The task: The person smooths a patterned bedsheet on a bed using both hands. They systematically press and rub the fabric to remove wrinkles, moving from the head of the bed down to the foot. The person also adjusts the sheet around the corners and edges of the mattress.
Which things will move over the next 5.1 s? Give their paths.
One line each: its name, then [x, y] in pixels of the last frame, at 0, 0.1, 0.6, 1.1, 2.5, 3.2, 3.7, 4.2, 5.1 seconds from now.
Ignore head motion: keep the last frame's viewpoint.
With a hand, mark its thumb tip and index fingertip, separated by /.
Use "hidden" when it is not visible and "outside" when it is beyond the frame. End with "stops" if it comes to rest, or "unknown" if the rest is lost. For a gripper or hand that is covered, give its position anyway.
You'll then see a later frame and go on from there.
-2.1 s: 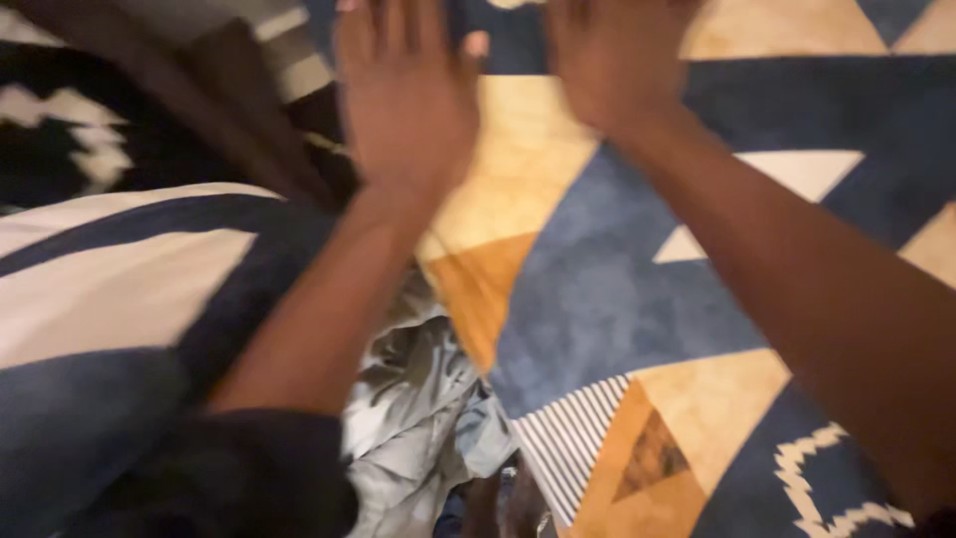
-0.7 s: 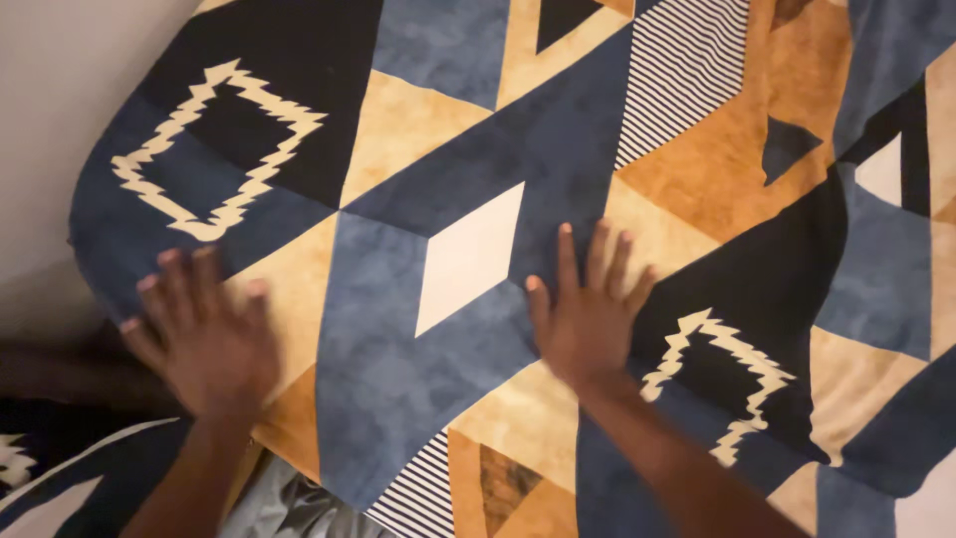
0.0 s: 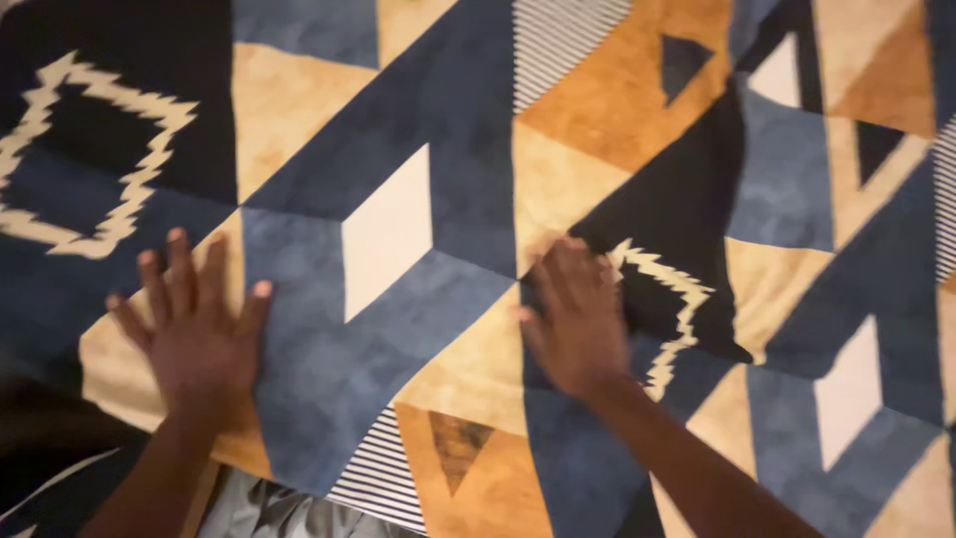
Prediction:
geometric patterned bedsheet: [500, 247] [512, 249] [587, 305] [613, 339] [713, 396] [777, 334] [828, 381] [814, 414] [780, 429]
left hand: [265, 288]/[218, 239] [262, 284]/[209, 240] [386, 315]/[343, 266] [530, 268]/[513, 216] [623, 403]/[598, 350] [618, 413]/[595, 358] [750, 479]/[738, 425] [649, 421]/[601, 384] [664, 523]/[636, 464]
right hand: [519, 314]/[539, 258] [618, 296]/[658, 249] [635, 331]/[669, 283] [543, 283]/[566, 221] [773, 396]/[823, 359] [817, 416]/[863, 373] [821, 436]/[846, 386] [919, 478]/outside [935, 529]/outside

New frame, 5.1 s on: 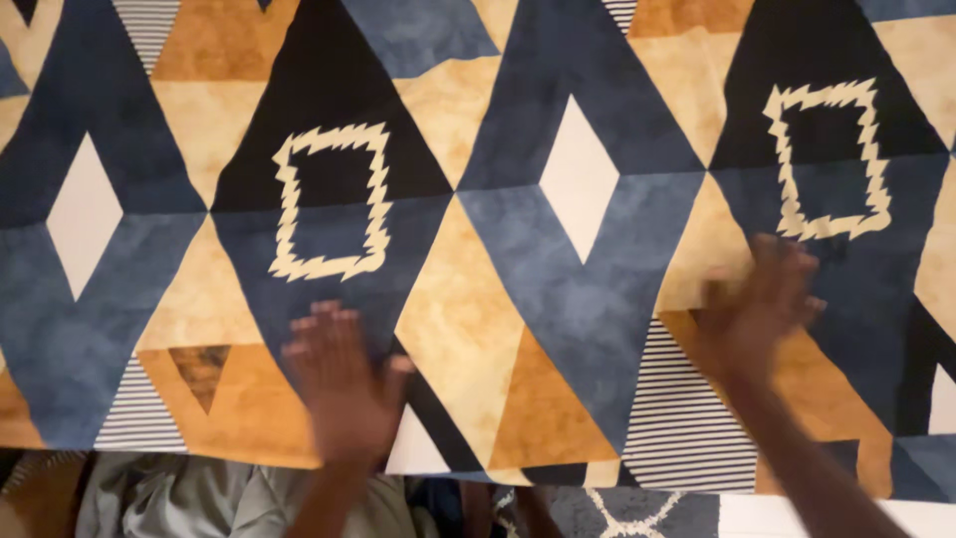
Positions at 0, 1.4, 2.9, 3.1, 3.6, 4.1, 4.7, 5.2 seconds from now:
geometric patterned bedsheet: [478, 232] [565, 270] [684, 255] [680, 261] [671, 230] [689, 38] [613, 167] [550, 169]
left hand: [405, 362]/[343, 315] [418, 316]/[378, 271] [584, 304]/[547, 261] [583, 304]/[546, 261] [584, 307]/[548, 264] [561, 299]/[529, 262] [582, 317]/[550, 270] [569, 366]/[546, 316]
right hand: [703, 266]/[763, 231] [774, 286]/[843, 268] [814, 252]/[862, 219] [685, 319]/[704, 262] [783, 262]/[817, 227] [642, 298]/[662, 237] [631, 313]/[663, 263] [643, 346]/[662, 293]

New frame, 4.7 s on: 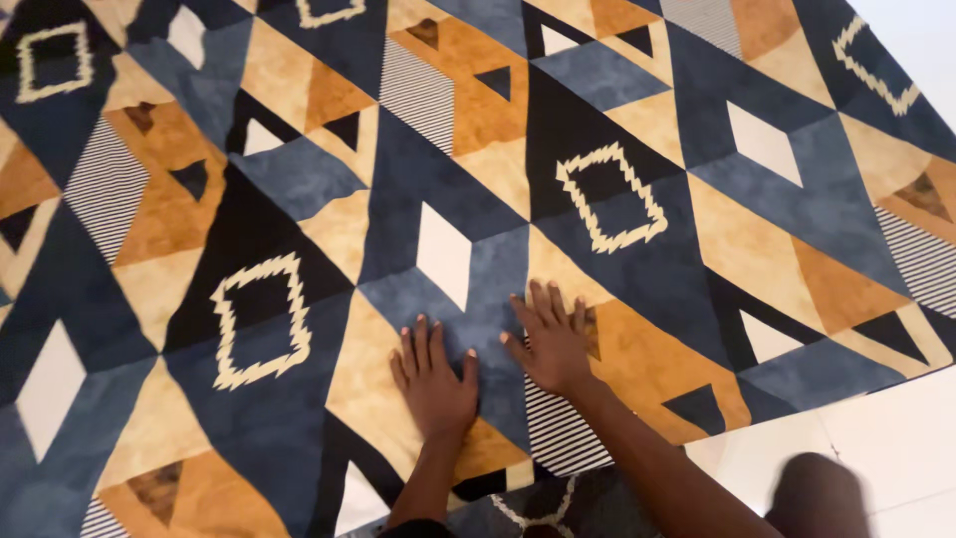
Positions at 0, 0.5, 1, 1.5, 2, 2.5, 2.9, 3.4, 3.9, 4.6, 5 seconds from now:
geometric patterned bedsheet: [456, 239] [410, 251] [430, 200] [536, 269] [492, 260] [474, 251] [487, 253] [499, 244] [538, 235] [554, 225] [524, 230]
left hand: [468, 352]/[435, 323] [469, 395]/[441, 360] [485, 366]/[444, 343] [503, 362]/[461, 337] [484, 332]/[452, 306] [485, 331]/[453, 304] [486, 330]/[454, 304] [486, 336]/[456, 315] [552, 336]/[526, 312] stops
right hand: [509, 341]/[520, 297] [526, 364]/[525, 318] [501, 344]/[498, 297] [568, 355]/[556, 317] [507, 350]/[503, 305] [530, 309]/[537, 266] [648, 270]/[677, 235] [638, 301]/[653, 257] [678, 292]/[686, 250] [694, 300]/[700, 256] [615, 311]/[620, 265]

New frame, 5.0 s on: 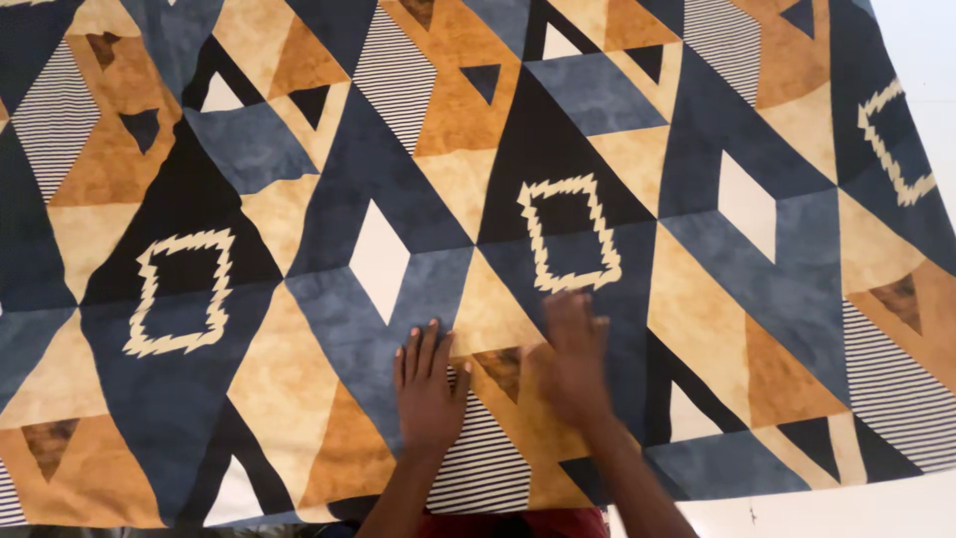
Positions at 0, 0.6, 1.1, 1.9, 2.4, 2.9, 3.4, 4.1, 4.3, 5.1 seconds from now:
geometric patterned bedsheet: [463, 247] [401, 182] [394, 170] [401, 157] [410, 156] [405, 144] [426, 169] [515, 189] [539, 208] [559, 244]
left hand: [464, 367]/[446, 335] [463, 372]/[444, 338] [388, 302]/[362, 275] [354, 258]/[317, 231] [351, 261]/[320, 236] [351, 259]/[319, 235] [360, 253]/[329, 232] [469, 268]/[438, 234] [468, 269]/[438, 236] [572, 274]/[546, 236]
right hand: [536, 351]/[554, 304] [452, 275]/[474, 235] [591, 224]/[621, 197] [497, 144]/[526, 116] [405, 139]/[421, 108] [379, 177]/[383, 133] [612, 158]/[654, 138] [619, 206]/[626, 172] [616, 223]/[629, 187] [778, 232]/[828, 208]

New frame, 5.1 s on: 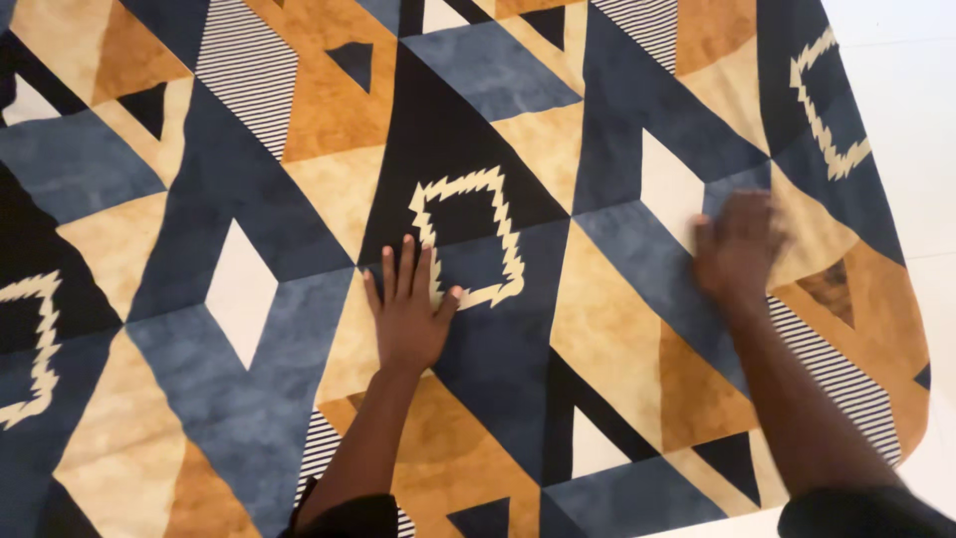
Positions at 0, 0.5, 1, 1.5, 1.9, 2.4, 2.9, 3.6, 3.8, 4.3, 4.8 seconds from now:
geometric patterned bedsheet: [441, 254] [366, 184] [322, 171] [336, 177] [374, 200] [424, 229] [418, 231] [392, 226] [398, 235] [422, 253] [433, 270]
left hand: [454, 290]/[422, 247] [447, 340]/[417, 285] [423, 365]/[410, 324] [436, 382]/[409, 333] [468, 391]/[437, 344] [528, 389]/[500, 343] [527, 388]/[500, 345] [520, 406]/[495, 359] [521, 407]/[497, 362] [515, 411]/[493, 367] [513, 408]/[490, 365]
right hand: [687, 220]/[741, 189] [576, 308]/[613, 256] [478, 348]/[499, 294] [495, 358]/[518, 305] [702, 313]/[753, 278] [674, 336]/[693, 283] [608, 369]/[630, 313] [806, 330]/[862, 312] [633, 380]/[680, 328] [729, 365]/[766, 319] [730, 384]/[760, 338]

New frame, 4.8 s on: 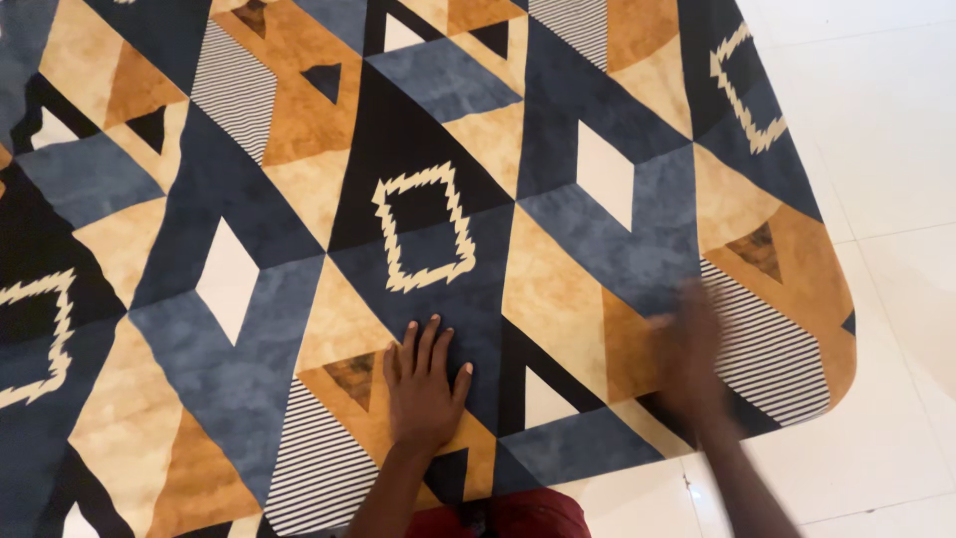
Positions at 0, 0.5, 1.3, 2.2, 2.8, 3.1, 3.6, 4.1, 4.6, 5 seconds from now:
geometric patterned bedsheet: [388, 247] [386, 245] [329, 281] [261, 293] [290, 299] [316, 292] [348, 271] [379, 256] [372, 248] [362, 244]
left hand: [466, 366]/[444, 330] [466, 367]/[445, 331] [263, 376]/[211, 360] [275, 418]/[240, 387] [284, 414]/[248, 384] [291, 411]/[266, 383] [406, 363]/[374, 326] stops
right hand: [658, 333]/[684, 291] [755, 308]/[802, 287] [625, 326]/[661, 295] [448, 352]/[469, 306] [381, 378]/[396, 320] [537, 289]/[579, 257] [596, 323]/[624, 280] [532, 349]/[546, 299] [709, 305]/[768, 293] [550, 363]/[568, 314]

